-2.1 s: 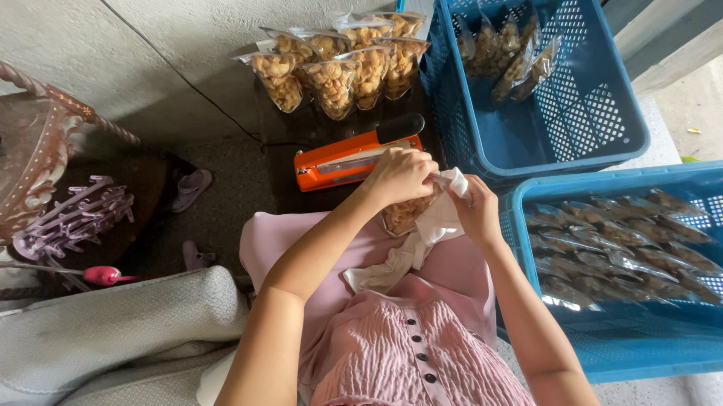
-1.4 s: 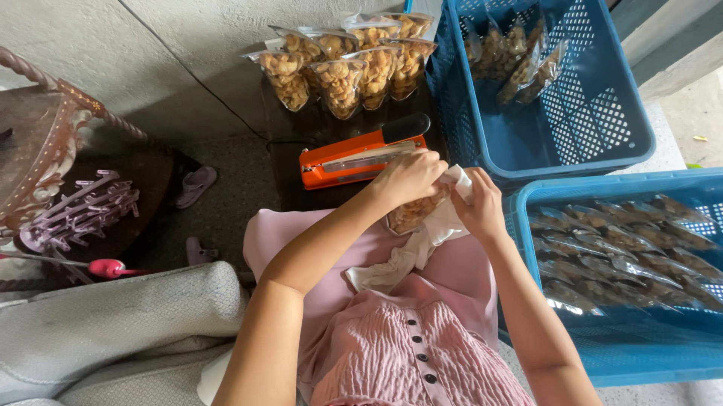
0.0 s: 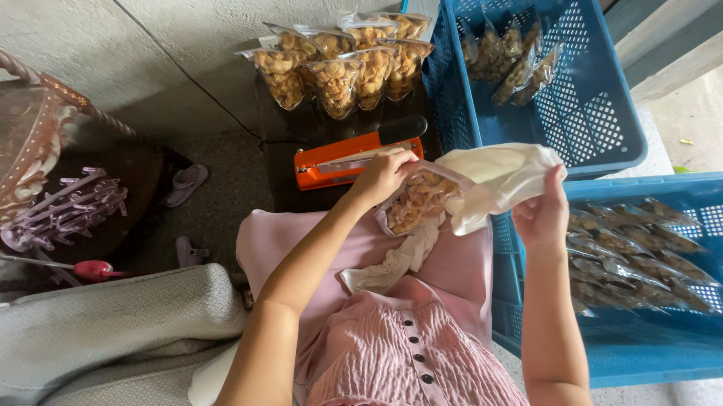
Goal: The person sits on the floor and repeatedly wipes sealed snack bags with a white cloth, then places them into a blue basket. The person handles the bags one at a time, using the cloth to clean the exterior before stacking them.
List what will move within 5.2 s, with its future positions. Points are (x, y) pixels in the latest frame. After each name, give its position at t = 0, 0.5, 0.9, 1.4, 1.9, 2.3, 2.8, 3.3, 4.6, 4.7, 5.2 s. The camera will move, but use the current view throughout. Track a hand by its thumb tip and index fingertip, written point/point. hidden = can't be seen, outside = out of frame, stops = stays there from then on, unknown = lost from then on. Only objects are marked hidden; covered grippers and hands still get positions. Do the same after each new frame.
white cloth: (488, 183) (439, 215) (441, 212) (457, 205) (474, 186) (421, 193) (421, 162) (433, 189) (433, 207) (424, 211) (417, 208)
clear snack pouch: (418, 198) (408, 209) (418, 192) (418, 204) (437, 198) (412, 181) (412, 203) (396, 227) (415, 167) (415, 156) (407, 154)
left hand: (419, 167)/(417, 163) (438, 180)/(438, 171) (416, 155)/(422, 154) (418, 147)/(414, 156) (421, 140)/(413, 119) (402, 159)/(421, 154) (406, 189)/(424, 173) (421, 204)/(431, 197) (419, 203)/(419, 160) (403, 181)/(410, 148) (385, 167)/(418, 154)
right hand: (537, 179)/(537, 163) (448, 181)/(449, 169) (469, 182)/(467, 175) (471, 188)/(463, 175) (480, 170)/(465, 172) (428, 201)/(424, 189) (414, 170)/(425, 143) (438, 199)/(428, 167) (419, 191)/(443, 156) (411, 201)/(443, 167) (411, 196)/(440, 161)

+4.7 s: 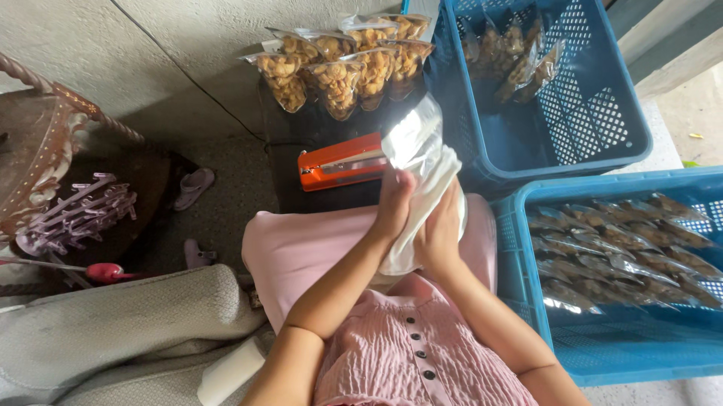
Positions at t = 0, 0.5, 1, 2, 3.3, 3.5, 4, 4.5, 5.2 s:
white cloth: (424, 212) (417, 209) (442, 216) (415, 200) (400, 217) (413, 219) (429, 207) (415, 209) (513, 181)
clear snack pouch: (415, 158) (406, 155) (407, 143) (410, 166) (276, 148) (260, 108) (305, 99) (312, 92) (324, 92)
left hand: (403, 182)/(410, 150) (385, 168)/(418, 156) (363, 121)/(397, 112) (401, 169)/(410, 144) (271, 148)/(253, 129) (276, 121)/(254, 88) (307, 102)/(288, 82) (307, 97)/(288, 89) (521, 94)/(519, 93)
right hand: (411, 202)/(442, 168) (410, 197)/(439, 163) (455, 206)/(455, 184) (408, 189)/(438, 156) (401, 223)/(397, 206) (423, 215)/(415, 203) (455, 190)/(446, 182) (444, 204)/(429, 190) (604, 165)/(584, 146)

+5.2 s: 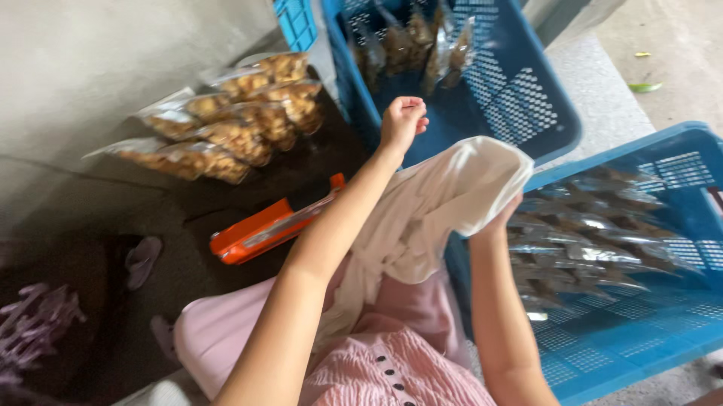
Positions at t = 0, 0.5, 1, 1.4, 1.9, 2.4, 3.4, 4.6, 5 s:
white cloth: (435, 205) (451, 194) (431, 195) (377, 259) (369, 264) (369, 265) (361, 260) (355, 285) (346, 292)
clear snack pouch: (437, 54) (437, 51) (398, 83) (331, 219) (342, 263) (343, 256) (345, 266) (337, 277) (333, 287)
left hand: (423, 104)/(422, 101) (437, 66)/(435, 75) (405, 101)/(402, 109) (382, 258)/(371, 251) (326, 222)/(336, 208) (337, 229)/(338, 228) (340, 225)/(352, 217) (333, 258)/(341, 242) (327, 253)/(338, 238)
right hand: (520, 172)/(498, 152) (505, 175)/(486, 158) (480, 171)/(469, 148) (379, 231)/(378, 216) (374, 241)/(380, 236) (373, 242)/(376, 226) (365, 232)/(358, 223) (366, 253)/(364, 249) (351, 278)/(346, 259)

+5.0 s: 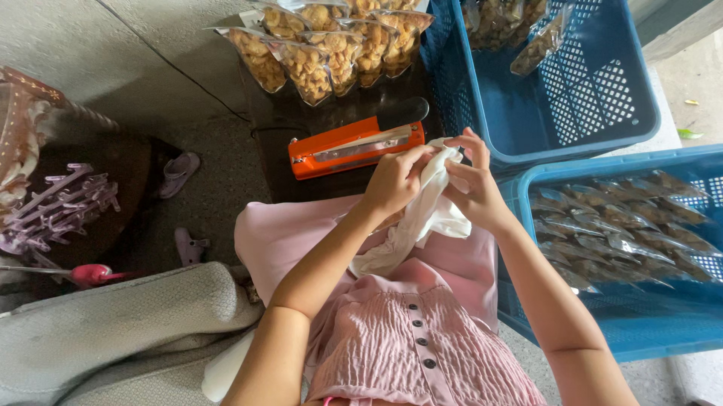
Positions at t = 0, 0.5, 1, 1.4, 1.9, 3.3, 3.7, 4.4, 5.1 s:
white cloth: (427, 205) (427, 207) (420, 210) (422, 208) (463, 187) (425, 212) (453, 202) (468, 165) (426, 188)
clear snack pouch: (401, 209) (395, 215) (405, 193) (404, 194) (398, 193) (393, 205) (402, 208) (432, 163) (403, 162)
left hand: (421, 162)/(437, 148) (426, 154)/(436, 152) (416, 155)/(424, 153) (405, 159)/(422, 149) (403, 156)/(407, 150) (411, 150)/(413, 151) (394, 139)/(396, 148) (446, 186)/(422, 146) (387, 179)/(429, 163)
right hand: (435, 194)/(437, 172) (437, 199)/(437, 171) (445, 198)/(453, 187) (447, 192)/(451, 178) (460, 180)/(461, 148) (442, 193)/(444, 180) (466, 185)/(463, 182) (472, 152)/(462, 149) (428, 162)/(439, 129)

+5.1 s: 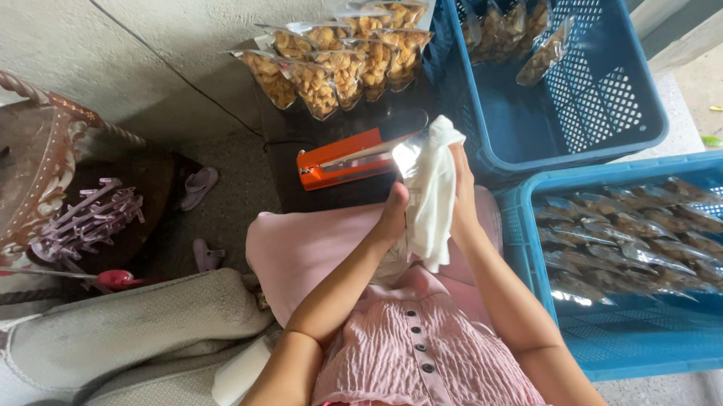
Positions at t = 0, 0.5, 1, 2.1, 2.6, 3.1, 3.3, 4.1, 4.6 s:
white cloth: (432, 194) (431, 201) (442, 204) (421, 208) (446, 231) (419, 207) (402, 215) (428, 206) (417, 206)
clear snack pouch: (409, 169) (420, 153) (433, 153) (408, 130) (404, 133) (402, 143) (417, 149) (414, 169) (405, 147)
left hand: (393, 185)/(436, 170) (404, 186)/(433, 160) (418, 184)/(438, 161) (384, 134)/(412, 133) (359, 120)/(382, 124) (348, 139)/(405, 125) (359, 145)/(422, 137) (395, 198)/(418, 149) (384, 171)/(404, 132)
right hand: (433, 169)/(444, 136) (409, 188)/(453, 150) (441, 187)/(458, 173) (409, 212)/(418, 184) (412, 214)/(415, 184) (408, 255)/(399, 230) (404, 236)/(399, 207) (416, 199)/(455, 160) (408, 196)/(439, 162)

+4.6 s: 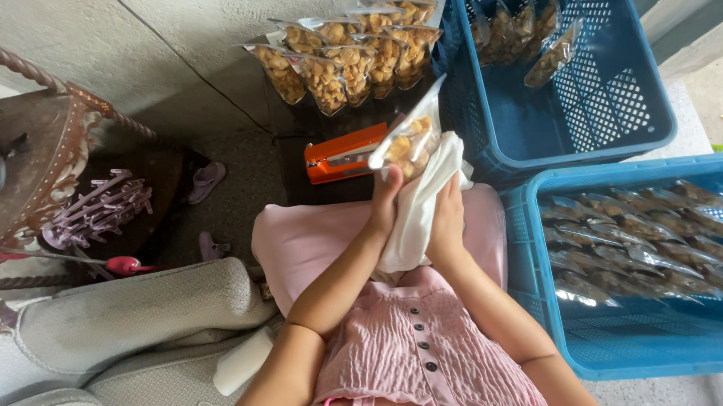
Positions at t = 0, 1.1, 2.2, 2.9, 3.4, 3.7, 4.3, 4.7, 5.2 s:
white cloth: (420, 205) (393, 218) (402, 204) (555, 168) (527, 167) (541, 160) (577, 129) (457, 201) (448, 213)
clear snack pouch: (409, 147) (336, 159) (288, 96) stops
clear snack pouch: (551, 58) (551, 58) (551, 58) (551, 58) (551, 58) (566, 62) (543, 47) (419, 181) (408, 216)
left hand: (388, 168)/(408, 131) (343, 170)/(306, 140) (290, 97)/(243, 80) (480, 72)/(471, 95) (590, 65)/(571, 71) (593, 64)/(581, 66) (610, 66)/(608, 57) (460, 158)/(451, 127) (406, 167)/(406, 173)
right hand: (411, 195)/(442, 161) (376, 179)/(373, 163) (380, 234)/(370, 219) (569, 150)/(588, 151) (597, 115)/(615, 126) (600, 121)/(598, 121) (586, 107)/(609, 73) (477, 163)/(476, 148) (454, 200)/(450, 183)

